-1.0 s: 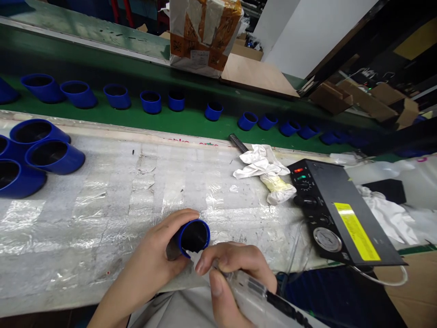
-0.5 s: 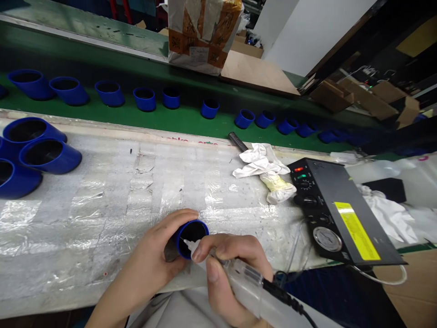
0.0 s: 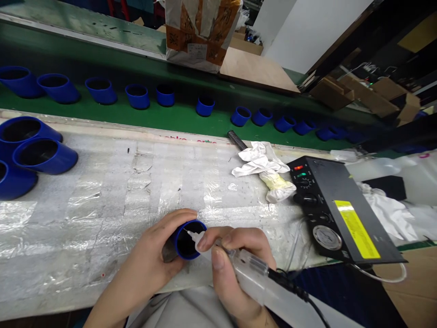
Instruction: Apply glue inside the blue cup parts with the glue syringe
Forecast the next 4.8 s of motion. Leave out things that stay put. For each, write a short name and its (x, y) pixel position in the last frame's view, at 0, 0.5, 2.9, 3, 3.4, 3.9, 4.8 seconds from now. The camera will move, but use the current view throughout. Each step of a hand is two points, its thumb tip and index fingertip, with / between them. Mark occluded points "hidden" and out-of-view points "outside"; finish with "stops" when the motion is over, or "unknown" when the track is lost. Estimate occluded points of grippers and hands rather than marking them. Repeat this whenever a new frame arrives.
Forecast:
glue syringe: (247, 272) (259, 266) hidden (258, 248) (253, 250) (261, 260) (263, 293)
blue cup part: (188, 241) (187, 241) (1, 75) stops
blue cup part: (59, 87) (59, 87) (189, 231) stops
left hand: (179, 250)/(198, 217) (176, 252)/(198, 218) (172, 240)/(185, 210) (172, 242)/(187, 213) (170, 240)/(189, 213) (169, 239)/(188, 213) (174, 234)/(189, 212)
right hand: (205, 245)/(221, 248) (228, 237)/(232, 242) unknown

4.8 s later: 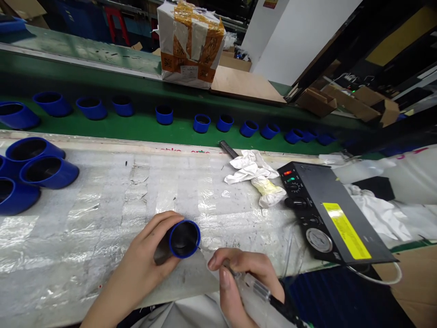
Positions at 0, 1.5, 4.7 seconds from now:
glue syringe: (251, 293) (223, 278) (240, 243)
blue cup part: (182, 240) (172, 236) outside
left hand: (170, 243)/(185, 220) (173, 248)/(189, 221) (157, 251)/(145, 218)
right hand: (221, 260)/(230, 272) (191, 255)/(198, 258) (218, 233)/(225, 227)

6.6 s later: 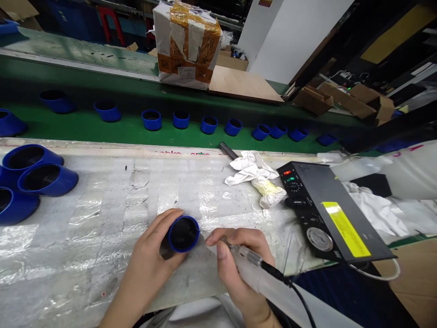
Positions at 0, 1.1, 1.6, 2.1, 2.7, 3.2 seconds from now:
glue syringe: (249, 269) (231, 286) (221, 276) (225, 262) (236, 254) (228, 261)
left hand: (180, 237)/(182, 214) (174, 245)/(185, 214) (177, 243)/(187, 214) stops
right hand: (214, 243)/(228, 246) (192, 265)/(199, 270) (186, 256)/(192, 259) (190, 241)/(201, 240) (204, 231)/(217, 231) (193, 239)/(206, 238)

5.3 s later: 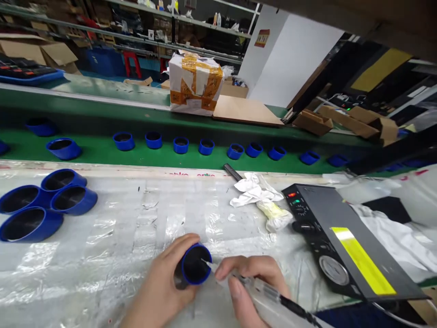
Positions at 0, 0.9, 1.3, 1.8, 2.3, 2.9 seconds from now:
glue syringe: hidden (251, 290) (260, 299) (266, 318) outside outside

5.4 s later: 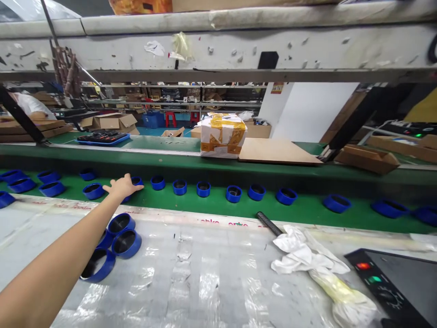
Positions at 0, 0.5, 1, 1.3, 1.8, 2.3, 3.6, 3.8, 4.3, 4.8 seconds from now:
blue cup part: (136, 184) (211, 308) outside outside stops
left hand: (144, 174)/(141, 178) outside/(211, 279) outside/(232, 320) outside/(235, 324) outside/(236, 325) outside/(235, 324) outside/(238, 323) outside/(239, 325) outside/(240, 325) outside/(242, 327)

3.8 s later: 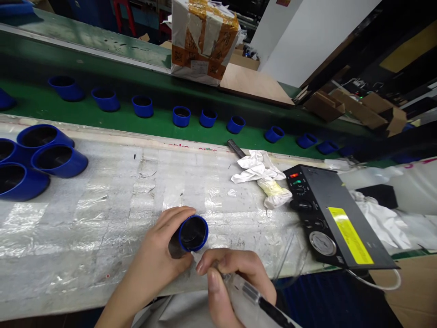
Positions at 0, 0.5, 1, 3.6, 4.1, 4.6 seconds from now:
glue syringe: (242, 296) (236, 287) (238, 268) hidden (254, 257) (250, 261)
blue cup part: (191, 235) (192, 235) (191, 235) (23, 95) stops
blue cup part: (106, 98) (106, 98) (106, 98) (185, 231) (188, 235) (188, 236)
left hand: (182, 247)/(197, 214) (185, 245)/(198, 214) (189, 244)/(200, 215) (180, 239)/(189, 201) (188, 242)/(195, 215) (184, 243)/(195, 215)
right hand: (207, 264)/(215, 274) (199, 256)/(207, 262) (203, 240)/(212, 242) unknown

